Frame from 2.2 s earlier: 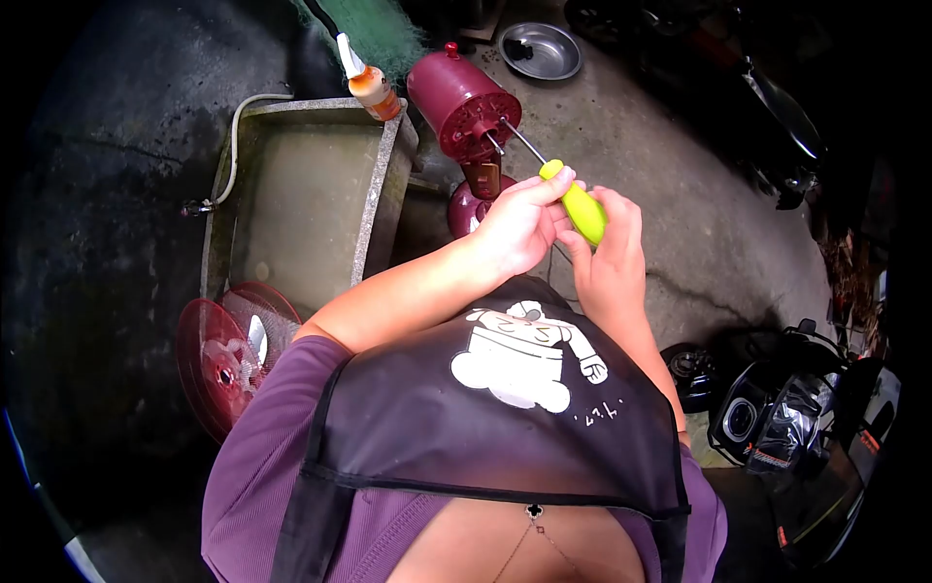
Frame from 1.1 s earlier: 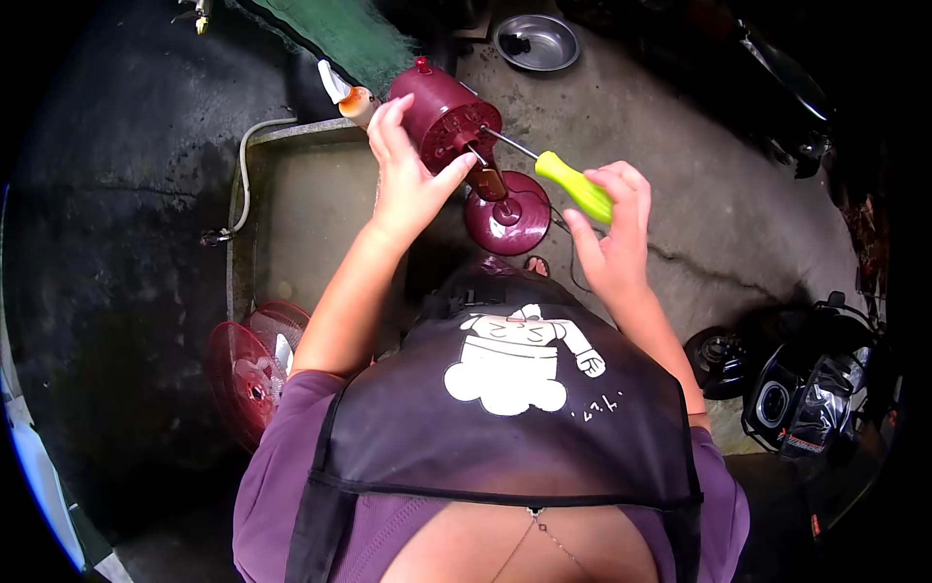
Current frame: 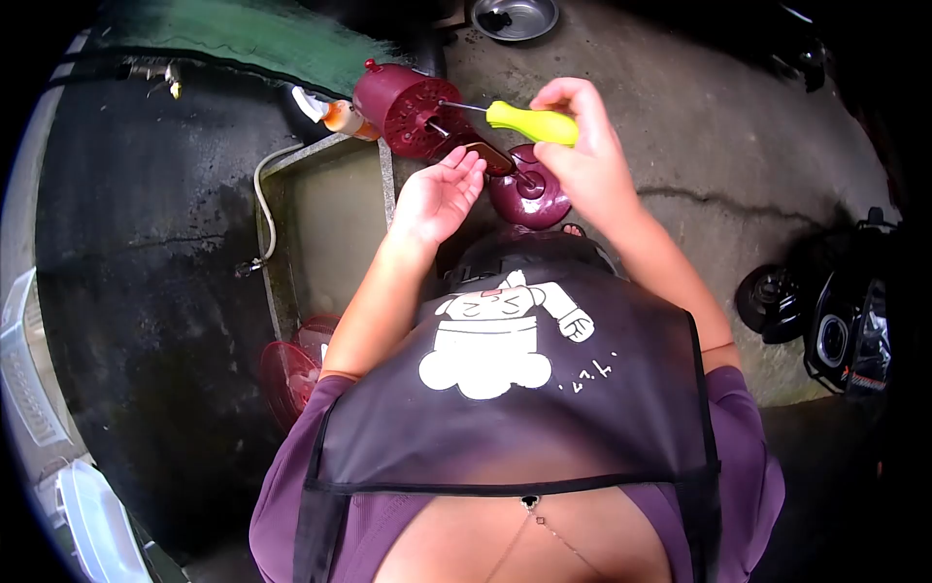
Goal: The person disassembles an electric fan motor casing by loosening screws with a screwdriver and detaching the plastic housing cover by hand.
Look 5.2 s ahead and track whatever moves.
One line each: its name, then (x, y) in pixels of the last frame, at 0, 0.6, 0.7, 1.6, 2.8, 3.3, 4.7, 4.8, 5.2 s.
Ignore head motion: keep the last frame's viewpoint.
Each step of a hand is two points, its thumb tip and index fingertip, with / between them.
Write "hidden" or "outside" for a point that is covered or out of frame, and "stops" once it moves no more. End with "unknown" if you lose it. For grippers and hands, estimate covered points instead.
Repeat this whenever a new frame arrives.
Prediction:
yellow-green handled screwdriver: (513, 118) (507, 120) (493, 164) (499, 316) (504, 322) (537, 301) (352, 278) (354, 274) (365, 258)
left hand: (458, 169)/(464, 148) (468, 169)/(472, 156) (471, 165)/(475, 150) (463, 311)/(464, 307) (509, 310)/(501, 318) (544, 294)/(542, 297) (366, 274)/(365, 277) (367, 265)/(365, 267) (373, 261)/(368, 266)
right hand: (539, 134)/(548, 99) (551, 134)/(573, 106) (535, 137)/(553, 113) (614, 174)/(611, 145) (617, 248)/(611, 229) (637, 266)/(634, 246) (506, 273)/(496, 264) (457, 271)/(448, 261) (352, 215)/(365, 216)

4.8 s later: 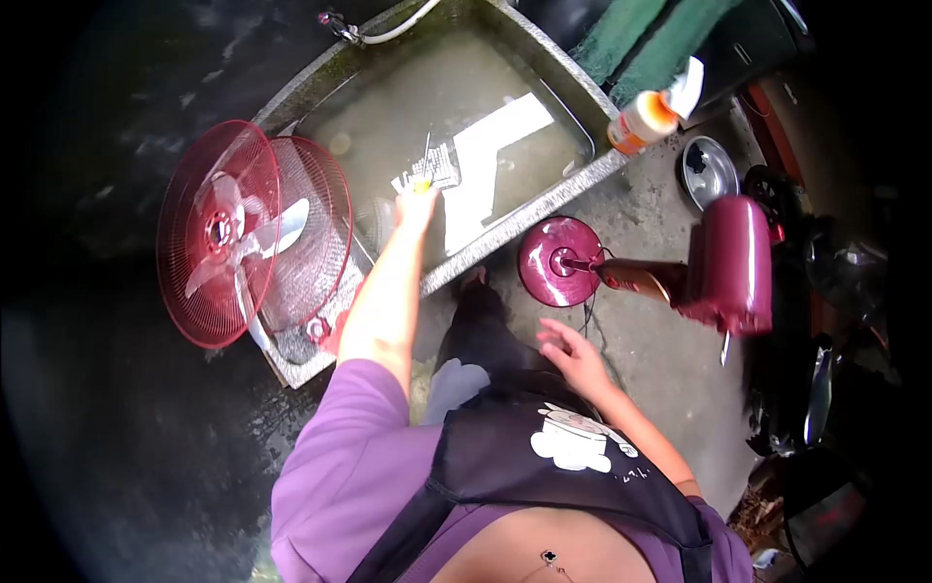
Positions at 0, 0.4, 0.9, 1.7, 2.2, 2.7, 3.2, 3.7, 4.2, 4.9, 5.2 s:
yellow-green handled screwdriver: (424, 181) (440, 173) (469, 197) (444, 172) (609, 400) (662, 510) (597, 508) (707, 440) (712, 426) (731, 443) (732, 435)
left hand: (445, 193)/(437, 187) (444, 187)/(430, 180) (470, 212)/(458, 210) (442, 167)/(468, 161) (444, 219)/(441, 174) (476, 205)/(490, 197) (488, 265)/(488, 229) (625, 289)/(637, 243) (631, 277)/(645, 242) (737, 413)/(726, 435) (736, 423)/(728, 433)
right hand: (543, 350)/(540, 325) (493, 137)/(493, 148) (494, 144)/(490, 152) (449, 183)/(454, 209) (600, 425)/(608, 418) (653, 540)/(656, 531) (607, 508)/(617, 504) (698, 466)/(708, 442) (695, 449)/(713, 434) (721, 478)/(748, 486) (718, 475)/(728, 469)

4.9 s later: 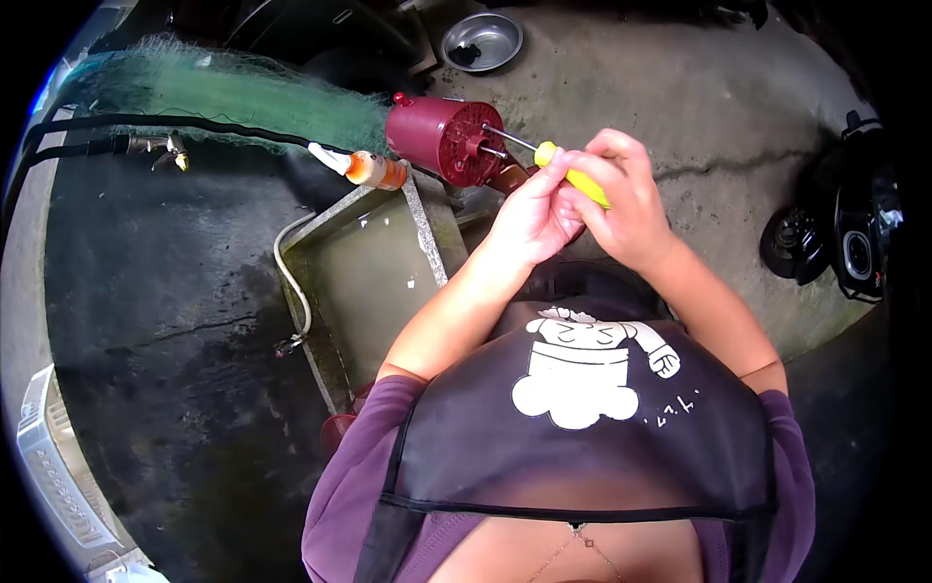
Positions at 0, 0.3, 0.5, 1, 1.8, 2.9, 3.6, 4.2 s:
yellow-green handled screwdriver: (559, 165) (565, 154) (566, 150) (564, 147) (562, 148) (567, 145) (573, 150) (575, 144)
left hand: (541, 150)/(574, 156) (555, 149)/(580, 149) (555, 144)/(579, 142) (553, 137)/(575, 137) (554, 136)/(577, 134) (543, 134)/(569, 125) (560, 146)/(587, 140) (539, 174)/(551, 157)
right hand: (577, 190)/(579, 156) (593, 183)/(602, 160) (599, 186)/(599, 146) (602, 184)/(602, 145) (594, 179)/(600, 137) (593, 179)/(590, 131) (604, 186)/(606, 148) (607, 152)/(611, 123)

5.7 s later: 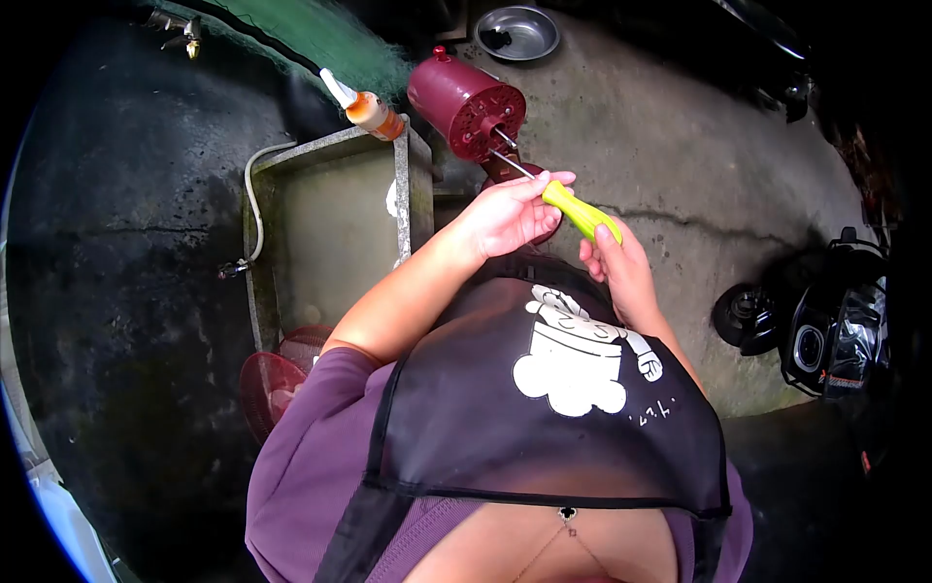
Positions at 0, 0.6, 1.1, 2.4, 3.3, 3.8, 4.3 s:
yellow-green handled screwdriver: (564, 200) (565, 194) (564, 198) (556, 182) (569, 182) (550, 193) (530, 198)
left hand: (543, 172)/(570, 178) (547, 164)/(575, 176) (545, 168)/(573, 179) (483, 153)/(483, 164) (447, 52)/(453, 54) (444, 51)/(445, 50) (537, 187)/(546, 204)
right hand: (599, 225)/(585, 227) (592, 223)/(586, 214) (586, 229)/(587, 218) (577, 186)/(573, 189) (588, 196)/(596, 182) (563, 238)/(565, 231) (530, 261)/(527, 235)

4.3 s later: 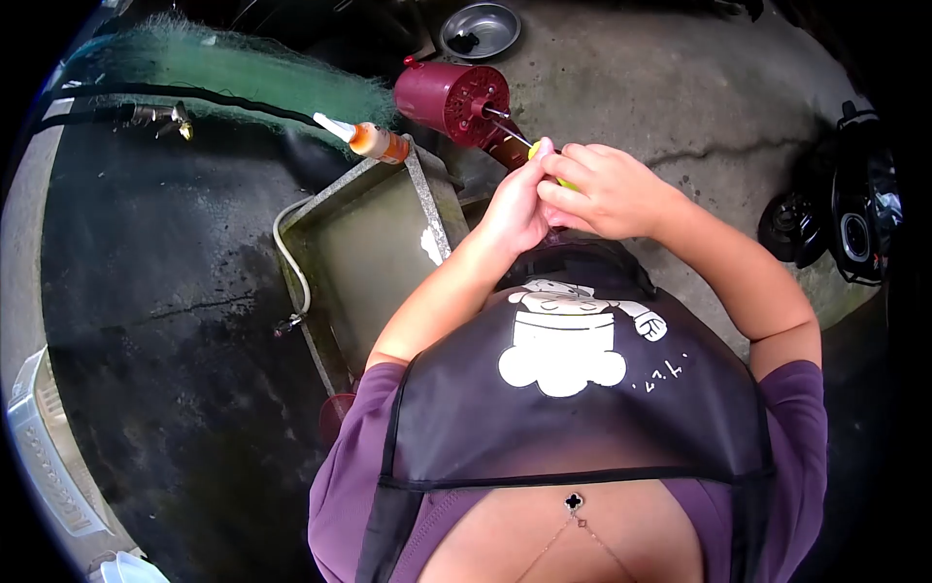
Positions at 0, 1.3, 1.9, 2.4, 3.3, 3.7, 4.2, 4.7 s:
left hand: (544, 147)/(558, 160) (539, 135)/(568, 144) (542, 134)/(571, 141) (538, 129)/(565, 138) (543, 129)/(568, 138) (538, 127)/(566, 136) stops
right hand: (562, 216)/(550, 191) (570, 190)/(563, 148) (583, 193)/(585, 155) (578, 185)/(579, 143) (583, 190)/(578, 146) (585, 185)/(580, 142) stops

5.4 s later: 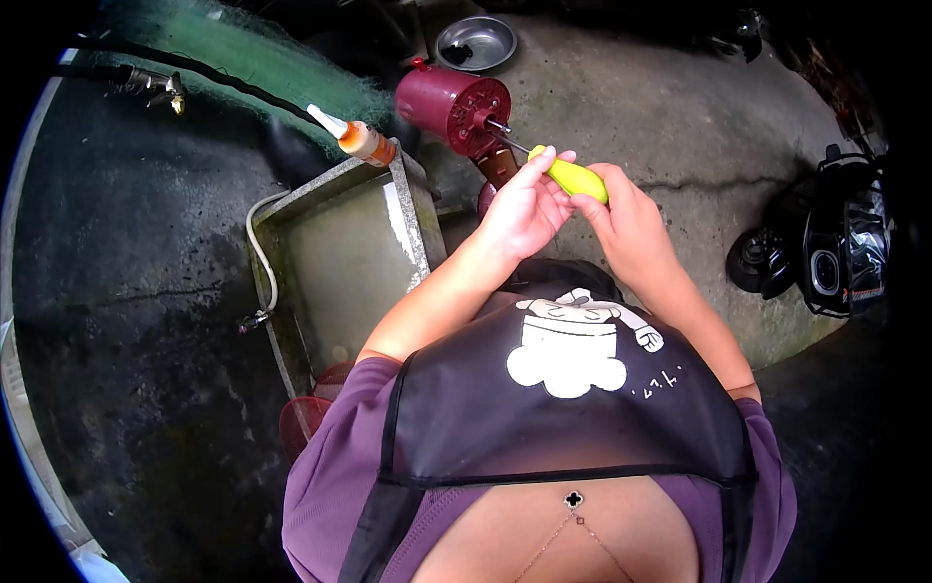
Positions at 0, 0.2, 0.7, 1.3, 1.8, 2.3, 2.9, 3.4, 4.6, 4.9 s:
yellow-green handled screwdriver: (553, 166) (555, 165) (559, 162) (574, 175) (562, 145) (562, 146) (560, 157) (556, 154) (540, 151) (541, 156)
left hand: (541, 148)/(564, 156) (543, 148)/(566, 155) (536, 151)/(565, 156) (501, 161)/(512, 151) (465, 162)/(464, 151) (419, 48)/(416, 44) (428, 63)/(434, 61) (429, 62)/(436, 61) (411, 129)/(410, 132) (543, 141)/(561, 160)
right hand: (581, 209)/(587, 164) (581, 208)/(589, 164) (583, 192)/(590, 163) (611, 206)/(614, 173) (595, 179)/(599, 145) (591, 185)/(596, 149) (587, 197)/(595, 161) (583, 189)/(591, 155) (577, 194)/(529, 171) (567, 187)/(564, 146)

